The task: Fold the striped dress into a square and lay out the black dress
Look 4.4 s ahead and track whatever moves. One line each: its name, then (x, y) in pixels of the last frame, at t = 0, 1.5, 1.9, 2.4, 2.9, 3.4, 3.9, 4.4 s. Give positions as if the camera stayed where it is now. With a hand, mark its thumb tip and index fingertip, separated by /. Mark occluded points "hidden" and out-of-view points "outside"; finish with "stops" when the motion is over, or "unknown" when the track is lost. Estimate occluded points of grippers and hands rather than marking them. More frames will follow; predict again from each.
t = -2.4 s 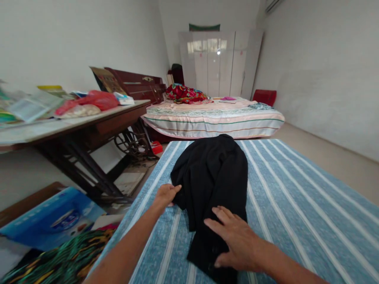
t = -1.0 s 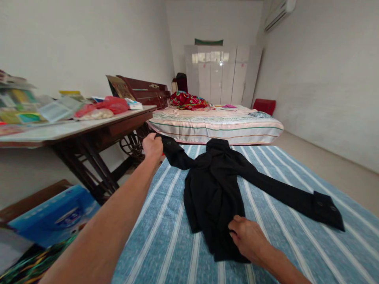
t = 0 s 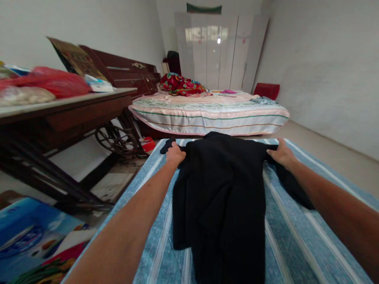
black long-sleeved shirt dress: (220, 197) (225, 240) (225, 244) (229, 239) (229, 224) (233, 223) (232, 250) (229, 240)
left hand: (183, 152)/(175, 145) outside outside outside/(123, 252) outside (212, 275)/(217, 271) outside outside
right hand: (268, 149)/(276, 139) outside/(343, 260) outside (272, 217)/(263, 210) outside outside outside (324, 282)/(318, 271)

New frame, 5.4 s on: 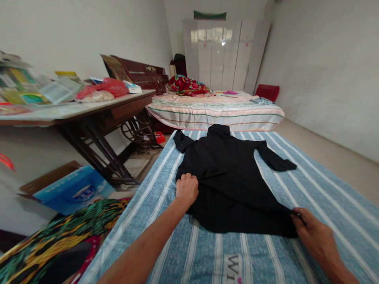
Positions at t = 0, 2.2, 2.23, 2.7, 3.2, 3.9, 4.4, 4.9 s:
left hand: (192, 184)/(194, 181) (153, 205)/(152, 202) (153, 205)/(152, 201) (155, 204)/(155, 200) (155, 199)/(156, 192) (163, 190)/(162, 191) (162, 192)/(161, 191) (161, 193)/(160, 194)
right hand: (294, 216)/(292, 212) (304, 211)/(298, 207) (304, 210)/(299, 206) (283, 224)/(283, 217) (207, 259)/(199, 258) (208, 245)/(198, 236) (228, 232)/(218, 223) (232, 231)/(218, 223)

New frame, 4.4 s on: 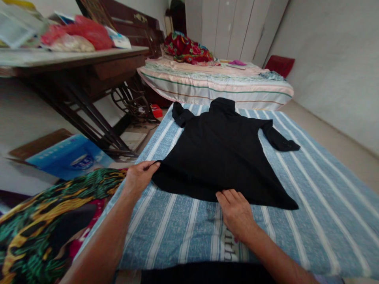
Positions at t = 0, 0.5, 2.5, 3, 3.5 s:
black long-sleeved shirt dress: (220, 155) (219, 156) (216, 166) stops
left hand: (159, 164)/(158, 163) (158, 165)/(157, 166) (132, 200)/(141, 195) (131, 203)/(137, 200) unknown
right hand: (224, 202)/(216, 194) (229, 201)/(216, 194) (225, 220)/(217, 218) (225, 222)/(218, 221) (217, 223)/(216, 218)

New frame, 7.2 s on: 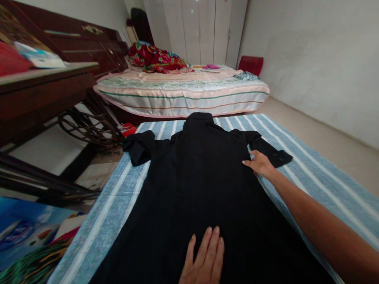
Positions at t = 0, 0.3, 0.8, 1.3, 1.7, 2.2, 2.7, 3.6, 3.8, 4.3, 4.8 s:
black long-sleeved shirt dress: hidden (197, 206) (199, 199) (202, 198) (203, 202) (204, 202) (204, 200) (204, 204) (203, 204) (202, 210) (199, 206)
left hand: (222, 271)/(223, 241) (226, 281)/(225, 240) (233, 279)/(227, 238) (236, 280)/(230, 240) (237, 282)/(231, 239) (239, 283)/(232, 240) unknown

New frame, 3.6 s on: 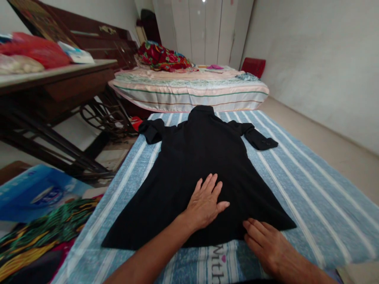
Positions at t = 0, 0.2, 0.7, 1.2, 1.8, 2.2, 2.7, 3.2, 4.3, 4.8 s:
black long-sleeved shirt dress: (201, 174) (200, 175) (199, 175) (197, 177) (195, 169) (195, 169) (195, 156) (196, 158) (199, 152) (200, 149)
left hand: (228, 204)/(222, 184) (232, 195)/(225, 177) (236, 194)/(230, 176) (243, 201)/(237, 180) (227, 170)/(221, 158) (220, 166)/(211, 156) (215, 151)/(205, 143) (215, 152)/(206, 144) (208, 125)/(203, 122) (208, 124)/(202, 121)
right hand: (255, 242)/(242, 240) (250, 243)/(242, 240) (250, 198)/(242, 193) (250, 187)/(247, 176) (227, 164)/(229, 154) (226, 161)/(231, 153) (210, 124)/(208, 124) (197, 127)/(197, 124) (243, 122)/(245, 123) (240, 124)/(243, 127)

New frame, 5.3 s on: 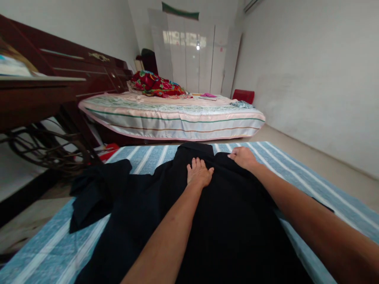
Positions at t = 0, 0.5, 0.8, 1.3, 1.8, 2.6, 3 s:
black long-sleeved shirt dress: (197, 225) (200, 227) (200, 229) (201, 229) (200, 229) (199, 235) (193, 236)
left hand: (212, 167)/(202, 160) (213, 168)/(204, 160) (214, 168)/(205, 161) (215, 168)/(207, 161) (215, 168)/(210, 161) (212, 164)/(208, 161) (162, 167)/(162, 165)
right hand: (230, 157)/(233, 158) (231, 154)/(232, 154) (210, 153)/(214, 152) (211, 148)/(213, 147) (217, 158)/(216, 158) (213, 177)/(214, 171) (180, 166)/(181, 161)

